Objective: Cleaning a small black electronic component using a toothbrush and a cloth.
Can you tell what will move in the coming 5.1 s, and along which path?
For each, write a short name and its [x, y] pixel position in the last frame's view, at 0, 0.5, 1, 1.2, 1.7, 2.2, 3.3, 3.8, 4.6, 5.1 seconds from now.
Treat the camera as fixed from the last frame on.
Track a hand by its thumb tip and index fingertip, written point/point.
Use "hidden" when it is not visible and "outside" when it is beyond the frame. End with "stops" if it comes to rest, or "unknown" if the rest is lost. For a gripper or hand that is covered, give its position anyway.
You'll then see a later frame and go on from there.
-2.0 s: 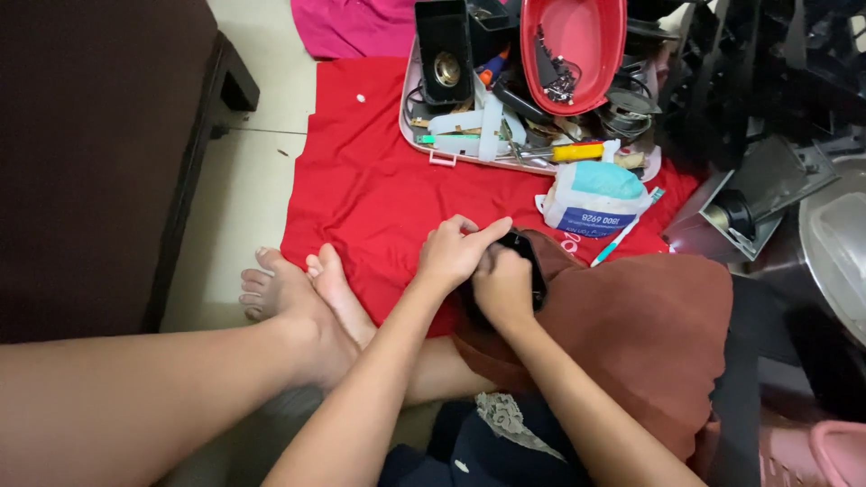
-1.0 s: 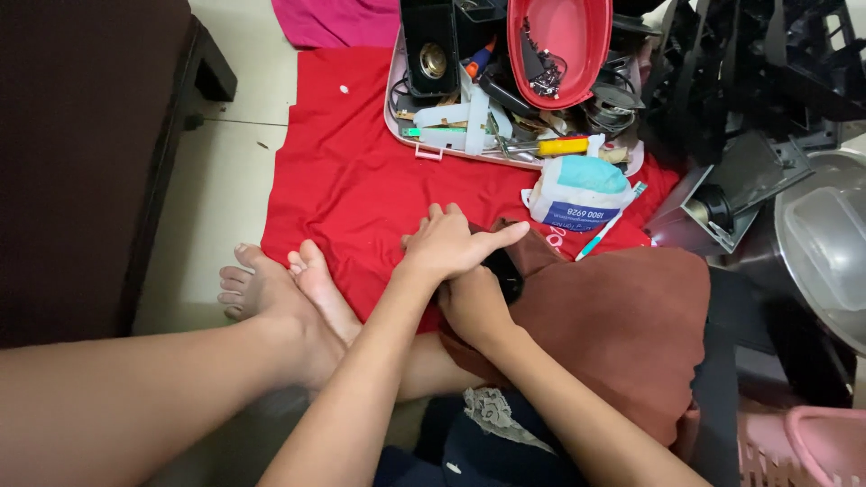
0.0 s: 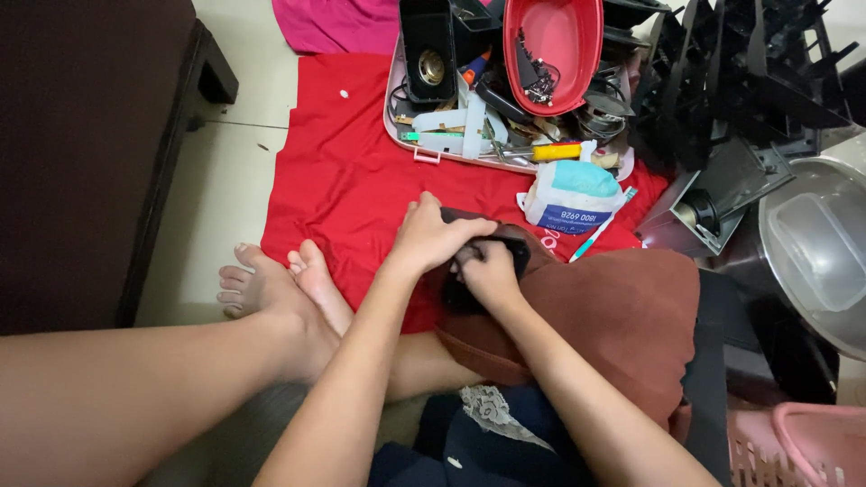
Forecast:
left hand: [490, 232]/[436, 208] [476, 200]/[424, 202] [470, 207]/[437, 212] [466, 209]/[438, 211] [453, 212]/[434, 212] stops
right hand: [464, 255]/[452, 265] [449, 258]/[447, 267] [461, 257]/[448, 260] [450, 272]/[444, 281] [458, 249]/[443, 258] [451, 260]/[439, 264] [462, 258]/[456, 267] [460, 258]/[459, 272] [449, 267]/[447, 265] [455, 263]/[446, 261]

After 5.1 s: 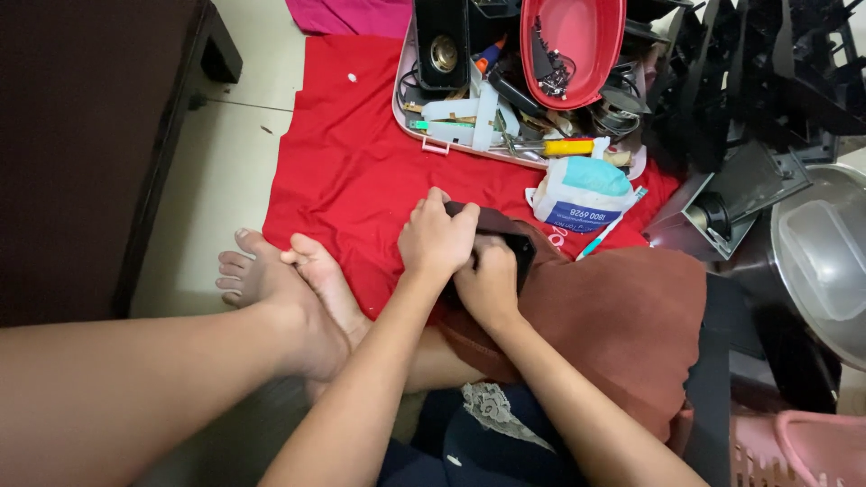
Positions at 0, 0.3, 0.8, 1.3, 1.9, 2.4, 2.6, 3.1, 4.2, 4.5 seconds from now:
black plastic speaker casing: [487, 243] [488, 242] [483, 240] [484, 240] [484, 240] [483, 239] [485, 239] [470, 197] [479, 207] [478, 214]
small yellow sandpaper piece: hidden hidden hidden hidden hidden hidden hidden [542, 212] [494, 230] [500, 213]
left hand: [470, 210]/[451, 209] [470, 209]/[452, 210] [463, 202]/[448, 208] [465, 199]/[451, 208] [466, 198]/[453, 209] [466, 198]/[454, 208] [469, 197]/[454, 207] [461, 192]/[432, 172] [499, 261]/[429, 195] [490, 272]/[434, 201]
right hand: [467, 259]/[458, 257] [467, 264]/[456, 266] [466, 263]/[456, 259] [470, 255]/[457, 247] [469, 251]/[460, 245] [457, 252]/[463, 255] [459, 256]/[466, 278] [544, 226]/[558, 249] [488, 230]/[505, 232] [493, 209]/[495, 226]

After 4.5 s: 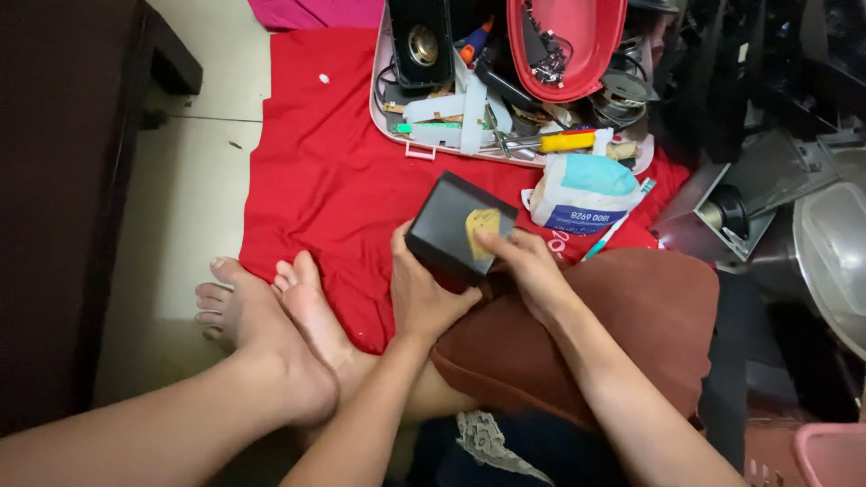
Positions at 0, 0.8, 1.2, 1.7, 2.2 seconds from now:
small yellow sandpaper piece: [482, 231] [447, 299] [444, 295] hidden hidden
left hand: [477, 291]/[409, 221] [475, 292]/[407, 223] [469, 290]/[404, 227] [465, 284]/[408, 225] [461, 271]/[413, 227]
right hand: [472, 229]/[478, 244] [458, 261]/[487, 286] [430, 310]/[484, 296] [436, 288]/[488, 293] [450, 278]/[483, 287]

